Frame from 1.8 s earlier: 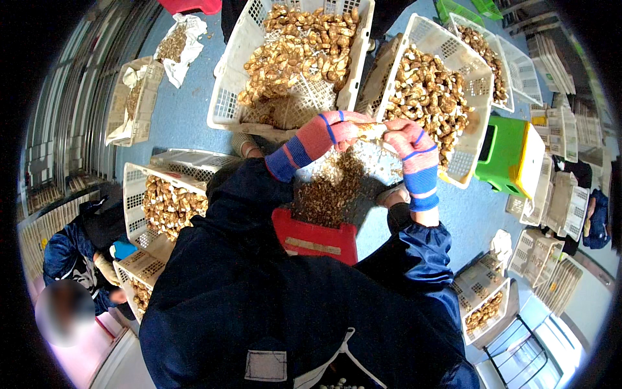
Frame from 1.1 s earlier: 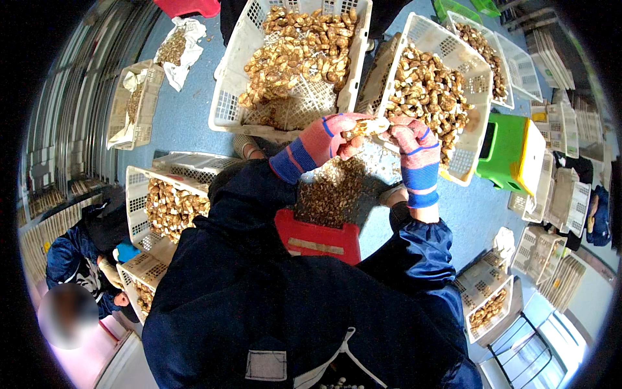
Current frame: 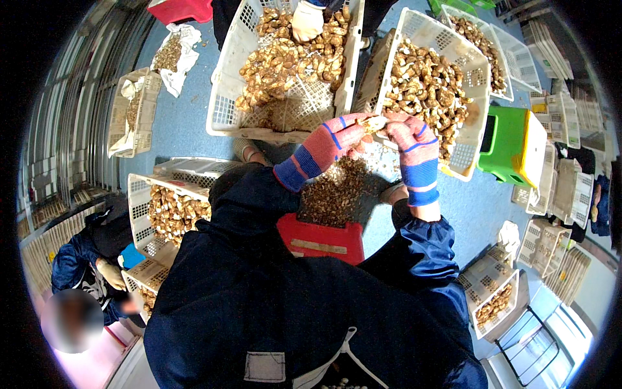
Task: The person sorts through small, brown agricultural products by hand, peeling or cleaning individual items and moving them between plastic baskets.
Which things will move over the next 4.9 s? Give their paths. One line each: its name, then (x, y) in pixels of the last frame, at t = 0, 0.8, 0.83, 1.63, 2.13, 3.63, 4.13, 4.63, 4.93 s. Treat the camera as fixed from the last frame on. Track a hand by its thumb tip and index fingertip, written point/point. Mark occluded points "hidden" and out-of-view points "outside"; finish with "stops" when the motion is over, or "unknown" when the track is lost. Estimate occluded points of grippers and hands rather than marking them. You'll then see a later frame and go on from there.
brown mushroom: (373, 124) (370, 127) (369, 127) (362, 134) (360, 134) (346, 97) hidden hidden hidden
left hand: (363, 138)/(375, 124) (362, 130)/(375, 118) (362, 129)/(374, 118) (359, 151)/(373, 123) (356, 142)/(372, 130) (353, 113)/(358, 98) (302, 84)/(301, 84) (288, 94)/(285, 95) (314, 98)/(317, 96)
right hand: (394, 128)/(393, 121) (390, 129)/(389, 123) (389, 128)/(388, 124) (384, 130)/(386, 130) (387, 132)/(386, 127) (357, 164)/(368, 162) (351, 168)/(361, 165) (344, 168)/(355, 165) (363, 153)/(372, 149)

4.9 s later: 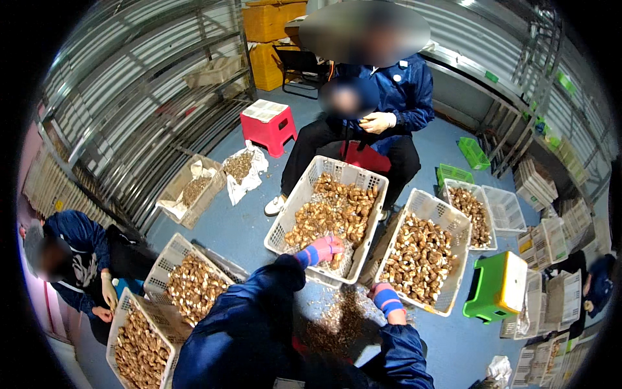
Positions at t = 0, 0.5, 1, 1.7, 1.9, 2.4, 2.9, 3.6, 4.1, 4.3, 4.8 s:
small paring knife: hidden hidden hidden (362, 338) (352, 342) (347, 352) (344, 350) (348, 353) stops
brown mushroom: (337, 256) (324, 322) (327, 318) (337, 322) (334, 340) (334, 346) stops
left hand: (341, 248)/(343, 248) (326, 313)/(328, 315) (329, 307)/(332, 306) (336, 324)/(352, 308) (327, 343)/(347, 327) (330, 351)/(344, 341) stops
right hand: (365, 294)/(372, 292) (322, 357)/(329, 352) (333, 347)/(341, 345) (371, 339)/(369, 335) (352, 352)/(356, 349) (348, 356)/(353, 353) (347, 355)/(349, 352) (352, 352)/(352, 353) (351, 350)/(351, 351) (357, 350)/(356, 350) (355, 349)/(355, 346)

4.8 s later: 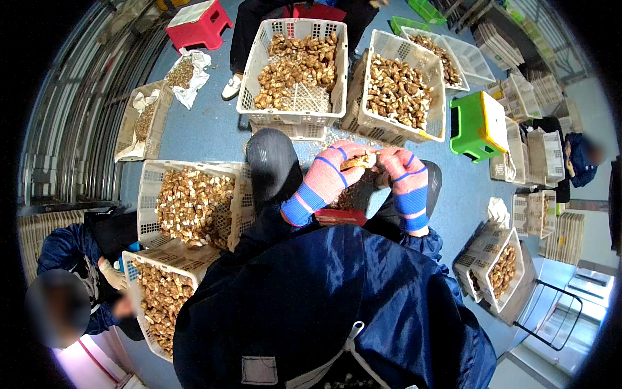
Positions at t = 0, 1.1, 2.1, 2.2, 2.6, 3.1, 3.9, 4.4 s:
left hand: (361, 171)/(368, 150) (358, 156)/(367, 140) (355, 155)/(367, 146) (359, 156)/(368, 148) (368, 168)/(372, 154) (368, 163)/(372, 159) (330, 95)/(336, 93) (251, 123)/(252, 117)
right hand: (383, 160)/(381, 158) (378, 162)/(380, 161) (381, 165)/(382, 159) (376, 165)/(377, 160) (386, 162)/(382, 159) (388, 165)/(389, 165) (374, 155)/(381, 155) (336, 141)/(339, 139)

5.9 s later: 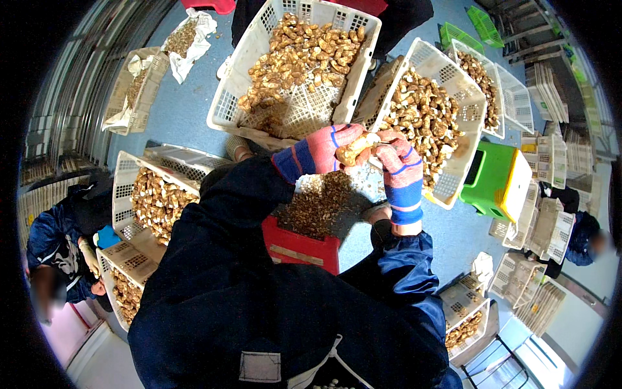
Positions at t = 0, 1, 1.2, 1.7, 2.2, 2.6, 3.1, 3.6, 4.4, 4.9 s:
small paring knife: (376, 147) (375, 152) (382, 150) (369, 149) (370, 149) (374, 150) (368, 153) (377, 162) (373, 161) hidden
brown mushroom: (356, 148) (351, 152) (352, 147) (360, 147) (359, 145) (358, 145) (363, 151) (372, 155) (355, 153) (344, 143)
left hand: (357, 123)/(372, 141) (353, 133)/(370, 151) (354, 130)/(367, 143) (357, 141)/(365, 142) (363, 150)/(363, 146) (363, 154)/(363, 140) (367, 162)/(371, 142) (375, 166)/(382, 148) (361, 163)/(368, 142) (350, 131)/(354, 133)
right hand: (383, 148)/(381, 143) (386, 148)/(382, 150) (387, 148)/(384, 150) (375, 154)/(373, 149) (379, 154)/(375, 152) (382, 151)/(380, 151) (373, 153)/(373, 155) (383, 151)/(387, 161) (382, 161)/(379, 157) (352, 194)/(351, 189)

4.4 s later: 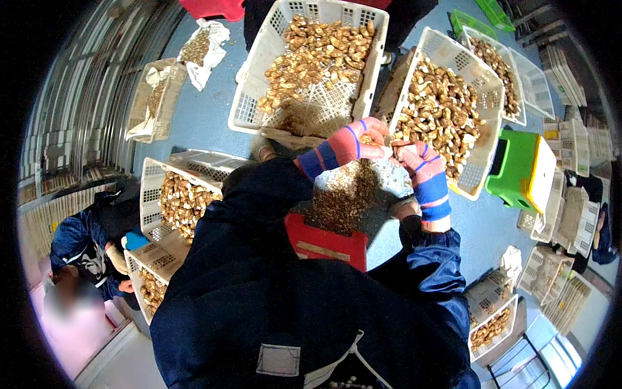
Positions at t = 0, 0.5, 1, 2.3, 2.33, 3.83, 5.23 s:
brown mushroom: (375, 145) (365, 137) hidden hidden hidden hidden hidden
brown mushroom: hidden hidden hidden (348, 112) (345, 114) (381, 139) hidden
left hand: (381, 155)/(387, 134) (370, 124)/(375, 127) (346, 137)/(354, 130) (346, 111)/(355, 106) (348, 112)/(358, 107) (386, 144)/(388, 138) (287, 114)/(293, 107)
right hand: (401, 151)/(398, 148) (376, 187)/(375, 183) (364, 181)/(363, 182) (371, 152)/(374, 154) (374, 148)/(377, 149) (401, 147)/(399, 144) (361, 174)/(366, 172)

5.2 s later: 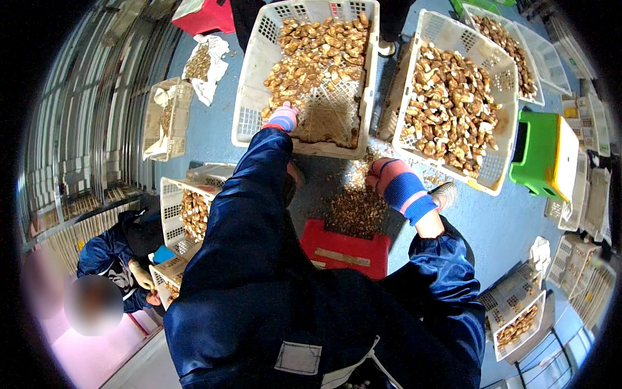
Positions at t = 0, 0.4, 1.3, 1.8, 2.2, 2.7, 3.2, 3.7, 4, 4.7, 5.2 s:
small paring knife: hidden hidden (405, 143) (408, 142) (412, 146) (404, 147) (406, 149) (400, 142) (396, 138) (387, 130) (390, 139)
brown mushroom: hidden hidden (392, 135) (393, 136) (395, 143) (391, 142) (397, 146) (397, 90) hidden hidden hidden
brown mushroom: hidden hidden hidden hidden hidden hidden hidden hidden hidden (366, 120) (377, 135)
left hand: (291, 120)/(297, 112) (297, 111)/(299, 108) (381, 143)/(394, 131) (381, 154)/(398, 128) (387, 157)/(400, 143) (386, 150)/(388, 137) (384, 153)/(390, 147) (382, 100)/(384, 87) (349, 130)/(349, 125) (357, 115)/(370, 114) (372, 141)/(383, 128)
right hand: (367, 179)/(373, 176) (372, 166)/(380, 163) (414, 137)/(410, 134) (416, 137)/(412, 136) (423, 140)/(420, 143) (417, 146)/(413, 147) (415, 147)/(410, 146) (382, 179)/(388, 177) (369, 183)/(369, 181) (390, 137)/(396, 140) (394, 138)/(395, 132)

